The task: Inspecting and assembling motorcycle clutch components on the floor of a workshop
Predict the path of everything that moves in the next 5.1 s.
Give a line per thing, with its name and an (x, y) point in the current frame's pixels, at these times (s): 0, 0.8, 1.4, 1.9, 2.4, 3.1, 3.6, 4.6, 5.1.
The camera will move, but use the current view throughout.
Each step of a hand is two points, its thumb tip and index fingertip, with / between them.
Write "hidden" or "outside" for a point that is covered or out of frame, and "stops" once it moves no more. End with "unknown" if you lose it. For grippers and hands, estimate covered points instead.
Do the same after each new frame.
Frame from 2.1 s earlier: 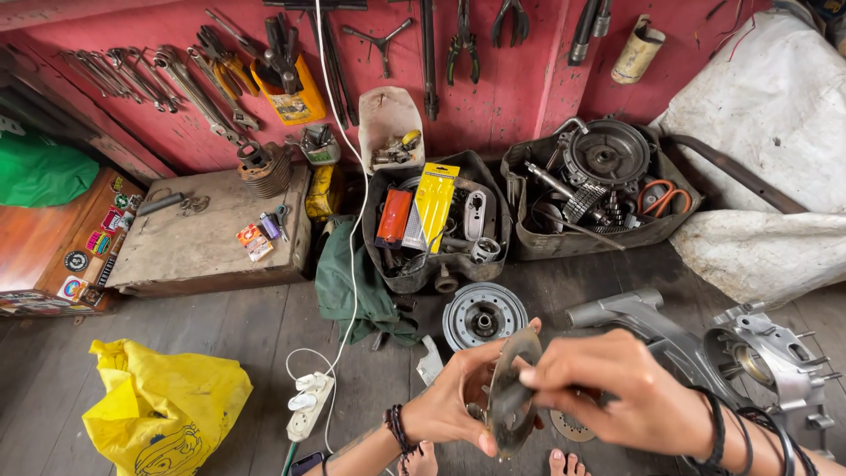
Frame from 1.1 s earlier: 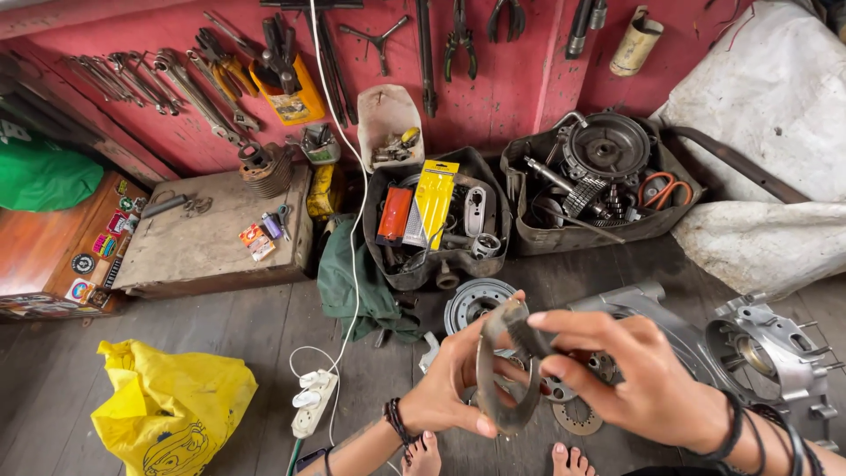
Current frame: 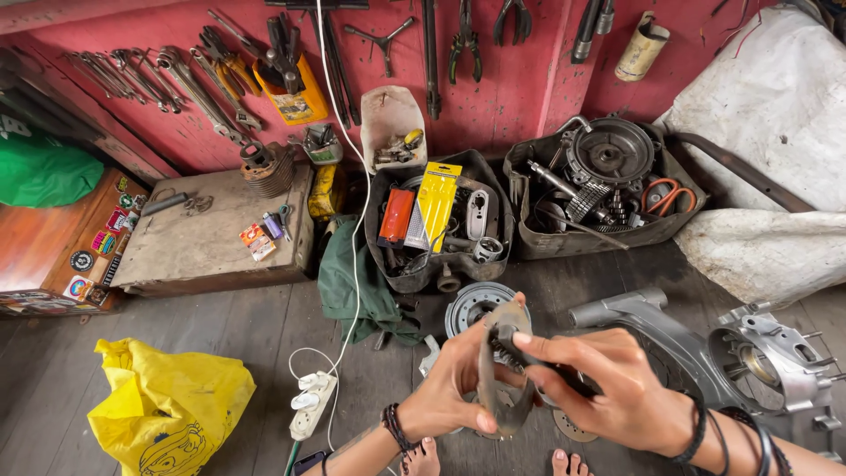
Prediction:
steel clutch ring plate: (505, 370) (516, 382) (513, 378) (510, 385) (509, 381) (513, 391) stops
black wire brush: (518, 344) (523, 376) (522, 344) (510, 412) (512, 374) (512, 399) (558, 335) (523, 373) (530, 359)
left hand: (492, 424)/(519, 298) (497, 439)/(537, 319) (494, 437)/(530, 312) (481, 455)/(534, 332) (481, 434)/(528, 314) (482, 441)/(540, 356) (477, 430)/(551, 343) (505, 443)/(540, 319) (496, 450)/(542, 328)
right hand: (534, 370)/(522, 341) (536, 391)/(520, 362) (540, 371)/(526, 342) (534, 424)/(512, 399) (539, 395)/(516, 370) (549, 424)/(512, 399) (573, 350)/(577, 331) (552, 384)/(542, 367) (553, 367)/(533, 350)

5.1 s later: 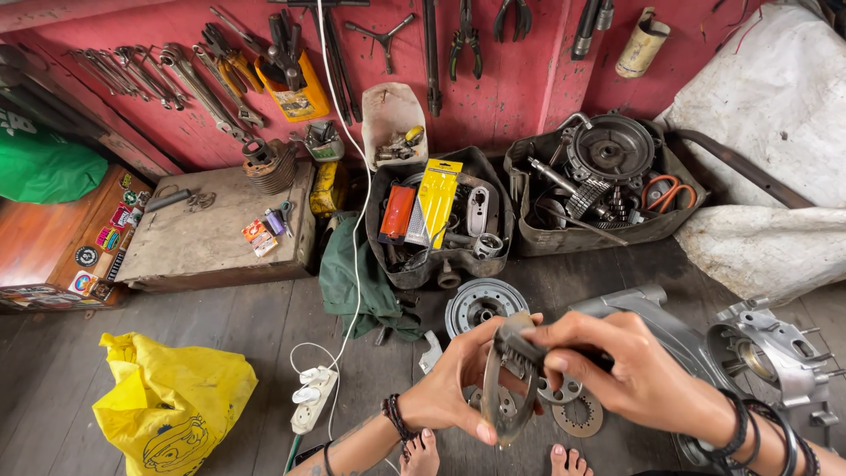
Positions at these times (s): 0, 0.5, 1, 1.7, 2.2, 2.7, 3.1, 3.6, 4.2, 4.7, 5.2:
steel clutch ring plate: (510, 378) (500, 361) (462, 325) (487, 362) (481, 363) (507, 370) (520, 394) (509, 388) (522, 379) (529, 370) (512, 364)
black wire brush: (527, 350) (507, 378) (511, 383) (547, 345) (536, 374) (574, 311) (600, 312) (589, 316) (546, 338) (544, 326) (524, 359)
left hand: (493, 438)/(539, 320) (485, 417)/(521, 307) (438, 382)/(471, 269) (488, 443)/(497, 296) (485, 440)/(488, 294) (516, 453)/(506, 297) (459, 444)/(537, 317) (452, 409)/(557, 324) (511, 446)/(536, 304) (523, 449)/(530, 318) (505, 430)/(518, 293)
right hand: (550, 359)/(530, 342) (532, 386)/(512, 369) (542, 398)/(515, 379) (564, 360)/(552, 337) (556, 390)/(546, 374) (538, 359)/(542, 345) (563, 351)/(561, 348) (555, 346)/(554, 346) (561, 350)/(559, 318) (553, 342)/(558, 305) (529, 386)/(531, 348)

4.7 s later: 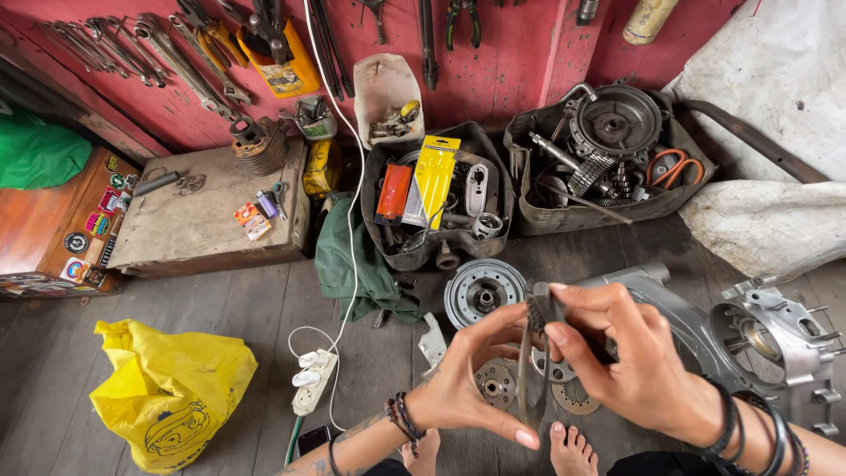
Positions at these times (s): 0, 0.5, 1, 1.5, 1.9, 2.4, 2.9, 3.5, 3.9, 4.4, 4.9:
steel clutch ring plate: (533, 360) (515, 355) (523, 357) (516, 369) (507, 361) (503, 363) (528, 369) (535, 356) (523, 348) (530, 318) (513, 353)
black wire brush: (549, 313) (527, 347) (534, 323) (590, 279) (587, 292) (564, 309) (548, 327) (539, 376) (541, 347) (606, 289) (613, 298)
left hand: (527, 443)/(534, 305) (508, 426)/(521, 278) (515, 420)/(531, 292) (480, 422)/(551, 297) (473, 413)/(541, 290) (450, 387)/(552, 322) (492, 391)/(564, 334) (513, 403)/(555, 319) (512, 393)/(545, 302) (543, 387)/(492, 257) (467, 447)/(532, 285)
right hand: (557, 329)/(563, 291) (533, 375)/(534, 336) (540, 345)/(541, 314) (613, 300)/(610, 268) (604, 314)/(604, 277) (579, 329)/(573, 290) (565, 339)/(560, 317) (549, 388)/(566, 368) (553, 353)/(564, 335) (553, 311)/(592, 317) (553, 332)/(543, 335)

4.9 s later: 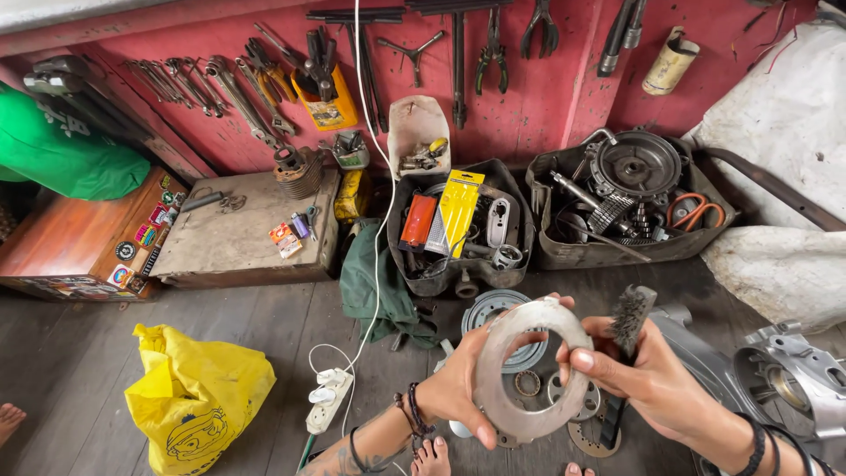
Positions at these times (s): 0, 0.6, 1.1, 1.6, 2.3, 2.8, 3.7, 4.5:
steel clutch ring plate: (531, 369) (505, 342) (501, 343) (509, 341) (501, 332) (501, 335) (504, 343) (532, 361)
black wire brush: (629, 324) (580, 326) (537, 384) (547, 349) (536, 385) (544, 359) (566, 336) (566, 330)
left hand: (487, 442)/(551, 304) (495, 405)/(515, 275) (504, 412)/(493, 266) (523, 412)/(497, 283) (521, 399)/(487, 274) (517, 393)/(489, 272) (511, 401)/(500, 280) (533, 440)/(533, 290)
right hand: (570, 354)/(561, 357) (568, 354)/(565, 303) (557, 399)/(550, 386) (558, 359)/(570, 360) (554, 395)/(562, 392) (556, 367)/(560, 371) (583, 350)/(581, 339) (585, 354)/(579, 317)

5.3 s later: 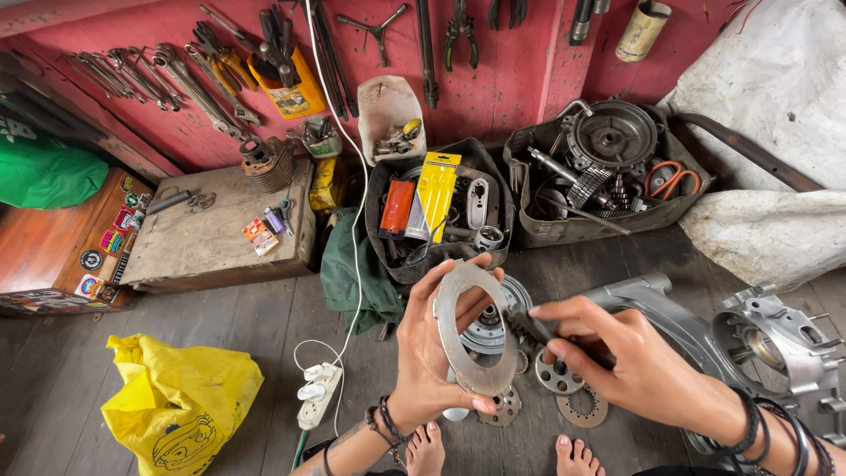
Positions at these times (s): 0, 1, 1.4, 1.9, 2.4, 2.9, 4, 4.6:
steel clutch ring plate: (476, 329) (458, 296) (446, 311) (493, 315) (500, 326) (537, 206) (486, 270) (445, 318)
black wire brush: (534, 328) (529, 404) (546, 352) (508, 276) (505, 275) (620, 165) (478, 252) (561, 287)
left hand: (490, 415)/(455, 265) (480, 351)/(428, 249) (399, 344)/(459, 248) (491, 355)/(508, 273) (502, 383)/(496, 268) (511, 242)/(571, 116) (460, 286)/(507, 233) (443, 310)/(440, 300)
right hand: (554, 347)/(535, 315) (549, 420)/(518, 393) (568, 366)/(543, 329) (527, 295)/(517, 266) (520, 300)/(515, 265) (639, 200)/(657, 168) (496, 247)/(487, 243) (549, 305)/(567, 309)

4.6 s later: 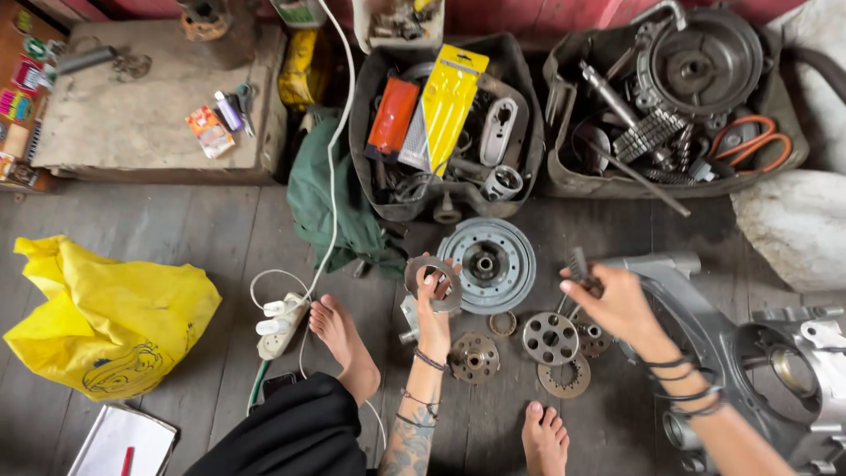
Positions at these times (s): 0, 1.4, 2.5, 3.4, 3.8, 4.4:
steel clutch ring plate: (432, 283) (491, 337) (513, 354) (512, 355) (513, 350) (515, 359)
black wire brush: (582, 272) (566, 325) (597, 287) (597, 293) (584, 328) (567, 328)
round clutch basket with holes: (550, 338) (548, 335) (581, 287) (561, 270) stops
rusty perforated clutch hub plate: (590, 335) (590, 335) (590, 335) (590, 335) (589, 327) (555, 352)
left hand: (432, 276)/(429, 256) (488, 341)/(488, 331) (507, 354)/(508, 340) (499, 357)/(499, 336) (511, 351)/(513, 334) (538, 323)/(532, 311)
right hand: (561, 292)/(581, 300) (548, 345)/(572, 330) (557, 304)/(600, 275) (591, 298)/(603, 290) (580, 337)/(589, 324) (555, 341)/(581, 345)

